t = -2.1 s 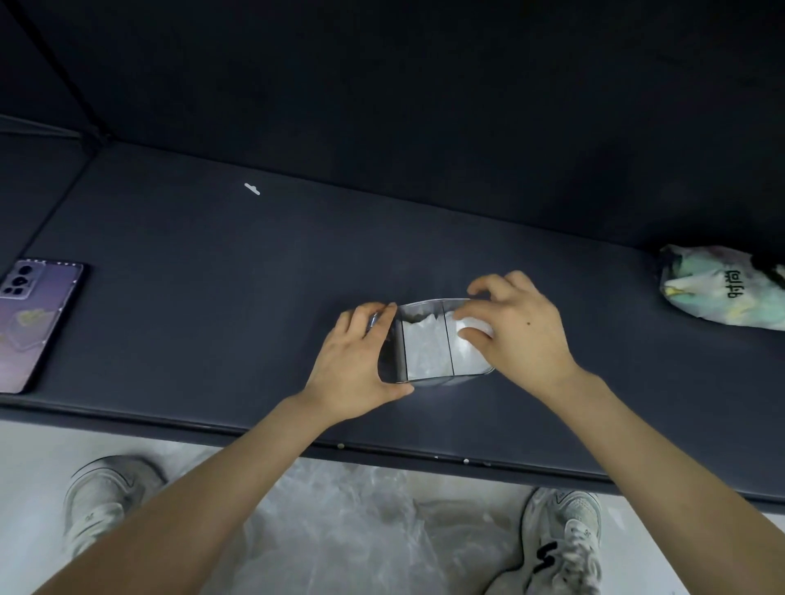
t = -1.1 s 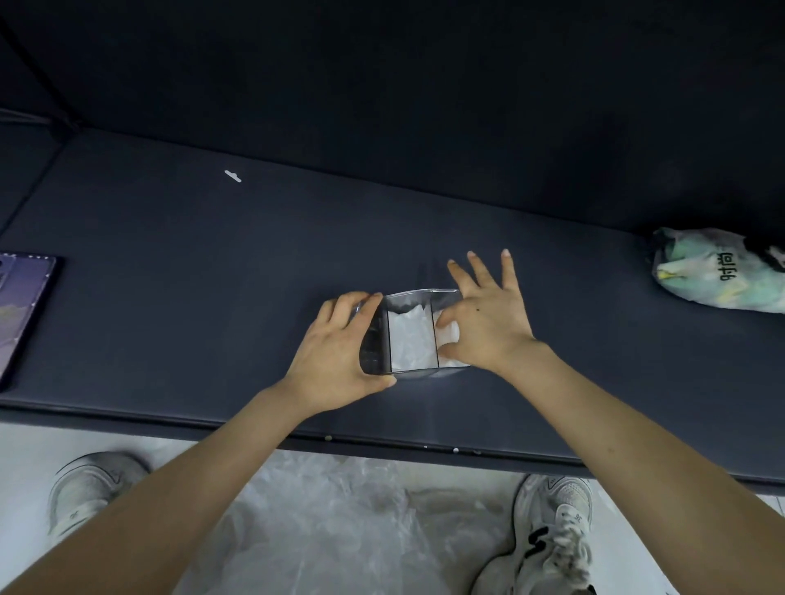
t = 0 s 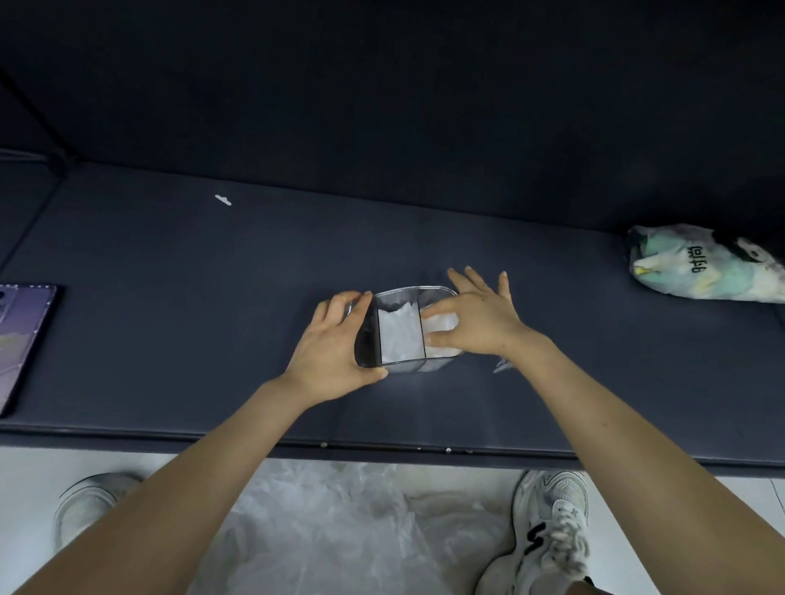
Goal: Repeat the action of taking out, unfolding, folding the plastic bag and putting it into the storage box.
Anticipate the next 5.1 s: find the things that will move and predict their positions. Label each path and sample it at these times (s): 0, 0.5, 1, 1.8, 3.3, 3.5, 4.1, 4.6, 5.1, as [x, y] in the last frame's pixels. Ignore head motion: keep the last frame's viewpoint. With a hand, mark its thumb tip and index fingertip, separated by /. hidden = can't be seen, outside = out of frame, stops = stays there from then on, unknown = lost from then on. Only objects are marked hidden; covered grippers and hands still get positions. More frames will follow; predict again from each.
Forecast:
clear plastic storage box: [406, 329] [410, 312] [415, 273] stops
translucent plastic bag: hidden hidden hidden [319, 556] [360, 501] [358, 537] [364, 506] [336, 515] [330, 594]
folded white plastic bag: [440, 331] [443, 311] [449, 277] stops
left hand: [388, 367]/[367, 284] [391, 347]/[369, 269] [358, 335]/[332, 277] [271, 514]/[276, 510] [218, 387]/[225, 397] [280, 420]/[273, 437] [309, 523]/[273, 480] [221, 460]/[235, 438] [363, 480]/[334, 396]
right hand: [420, 337]/[415, 312] [448, 314]/[450, 286] [427, 480]/[440, 476] outside [468, 380]/[475, 399] [365, 451]/[380, 342] [470, 349]/[462, 386] [444, 362]/[417, 379] [358, 408]/[299, 427]

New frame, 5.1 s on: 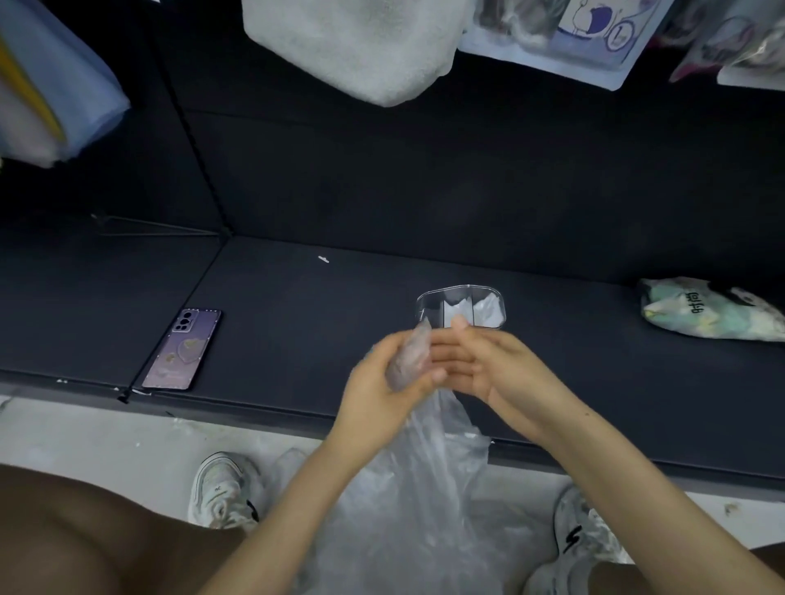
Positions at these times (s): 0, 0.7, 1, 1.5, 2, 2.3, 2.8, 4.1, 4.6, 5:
translucent plastic bag: [432, 423] [397, 389] [381, 389] [378, 385] [389, 358] [390, 349] [377, 351] [361, 345] stops
left hand: [447, 371]/[431, 330] [345, 319]/[342, 331] [319, 342]/[314, 351] [385, 326]/[385, 321] [410, 287]/[411, 294] [376, 277]/[380, 278] [335, 282]/[336, 282] [304, 276]/[308, 280] [296, 325]/[300, 347] [316, 366]/[306, 373]
right hand: [449, 319]/[416, 341] [439, 364]/[443, 364] [453, 348]/[455, 348] [414, 332]/[410, 325] [416, 287]/[414, 282] [428, 332]/[430, 312] [416, 339]/[420, 348] [472, 310]/[471, 303] [424, 380]/[429, 387] [436, 379]/[442, 391]

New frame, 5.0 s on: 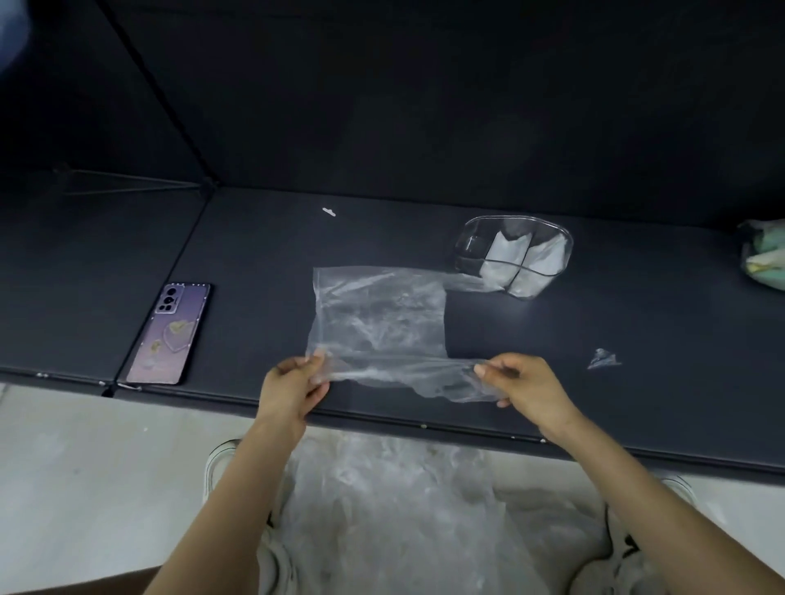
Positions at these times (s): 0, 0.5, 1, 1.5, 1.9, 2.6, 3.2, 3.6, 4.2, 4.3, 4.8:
translucent plastic bag: [384, 331] [403, 339] [410, 349] [404, 355] [381, 338] [399, 331] [408, 328] [411, 328] [411, 330] [412, 331] [410, 338]
left hand: [324, 354]/[312, 364] [335, 374]/[333, 364] [321, 372]/[321, 372] [335, 386]/[336, 393] [314, 376]/[324, 385] [324, 366]/[323, 370] [322, 364]/[321, 366] [331, 369]/[330, 371] [331, 374]/[330, 378] [334, 374]/[332, 378] [329, 379]/[328, 383]
right hand: [474, 367]/[481, 383] [501, 386]/[506, 381] [499, 340]/[511, 327] [348, 306]/[350, 279] [340, 283]/[350, 259] [496, 371]/[509, 379] [529, 345]/[540, 343] [418, 383]/[419, 362] [464, 364]/[474, 377] [467, 372]/[480, 382] [532, 390]/[515, 366]

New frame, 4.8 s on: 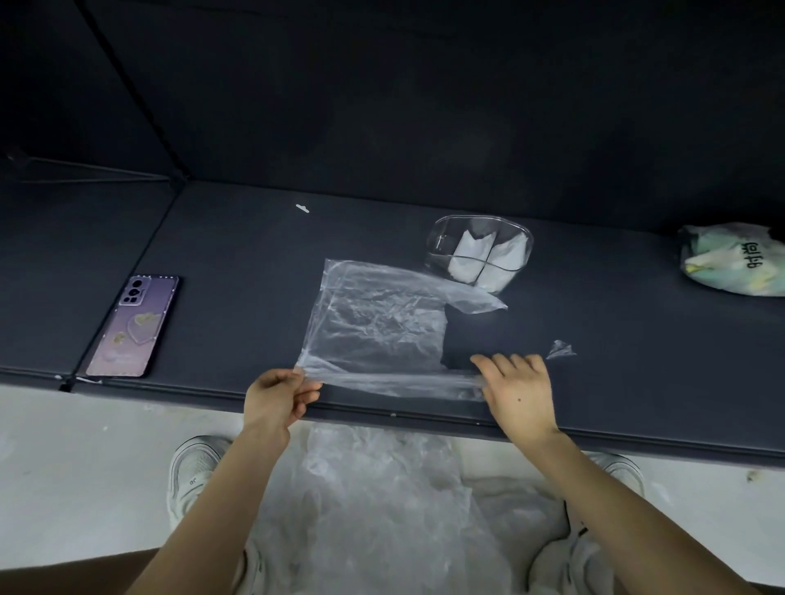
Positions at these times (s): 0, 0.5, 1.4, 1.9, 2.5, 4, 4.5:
translucent plastic bag: [381, 330] [389, 330] [392, 345] [386, 347] [393, 340] [412, 352] [411, 345]
left hand: [301, 370]/[299, 373] [315, 376]/[312, 375] [372, 385]/[363, 354] [379, 294]/[366, 279] [365, 294]/[367, 277] [349, 312]/[338, 349] [339, 309]/[330, 317]
right hand: [496, 379]/[480, 357] [515, 381]/[507, 377] [437, 397]/[433, 376] [393, 305]/[403, 291] [413, 371]/[416, 337] [440, 321]/[437, 329] [441, 308]/[435, 316]

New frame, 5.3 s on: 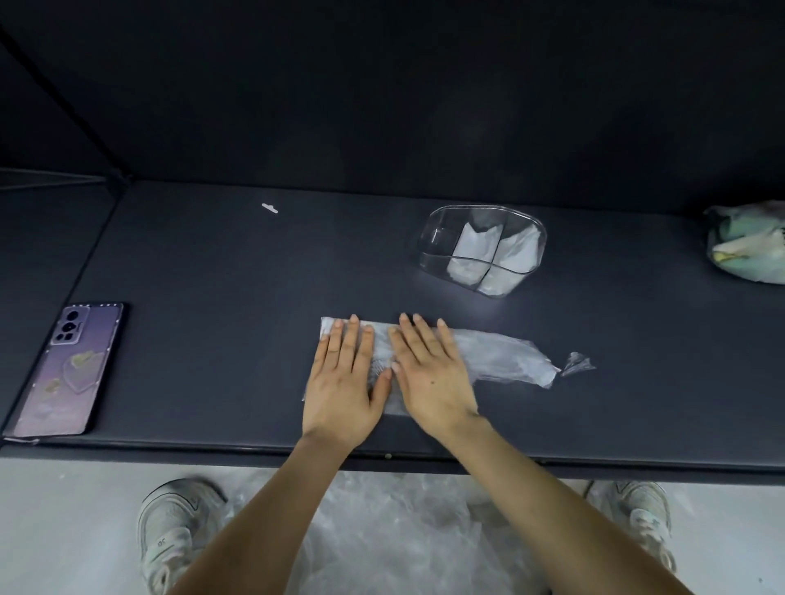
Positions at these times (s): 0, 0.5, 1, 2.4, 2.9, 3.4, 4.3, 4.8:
translucent plastic bag: [411, 361] [413, 369] [417, 367] [412, 358] [402, 344] [406, 346] stops
left hand: [387, 363]/[361, 330] [385, 366]/[362, 326] [385, 367]/[361, 323] [350, 353]/[343, 360] [329, 333]/[330, 347] [318, 326]/[307, 309] [373, 355]/[371, 321] [374, 357]/[368, 323]
right hand: [398, 362]/[398, 336] [447, 368]/[457, 332] [442, 418]/[447, 403] [454, 362]/[475, 376] [452, 326]/[457, 336] [447, 328]/[453, 340] [399, 345]/[400, 316] [393, 363]/[395, 332]

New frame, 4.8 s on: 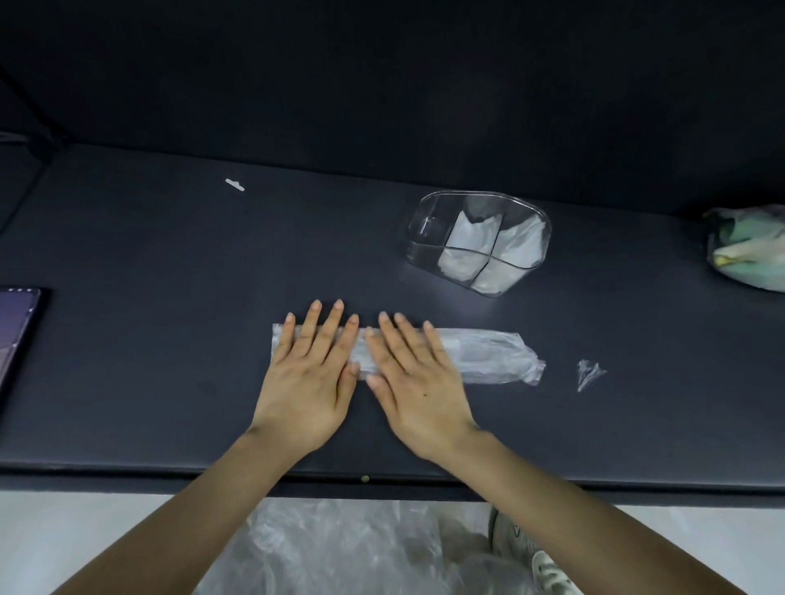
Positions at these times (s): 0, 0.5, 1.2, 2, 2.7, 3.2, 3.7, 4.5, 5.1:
translucent plastic bag: [392, 353] [394, 358] [386, 343] [364, 333] [371, 346] [376, 354] [379, 351] [378, 356] [380, 348]
left hand: [352, 360]/[346, 321] [348, 358]/[350, 314] [379, 357]/[375, 370] [349, 292]/[346, 287] [335, 318]/[324, 301] [381, 357]/[391, 327] [370, 349]/[365, 317] [338, 351]/[344, 314] [358, 338]/[358, 284]
right hand: [374, 368]/[377, 332] [416, 357]/[432, 346] [433, 323]/[413, 326] [381, 348]/[393, 359] [385, 361]/[404, 337] [382, 371]/[399, 335] [422, 342]/[421, 309] [437, 365]/[452, 346] [431, 355]/[437, 358]

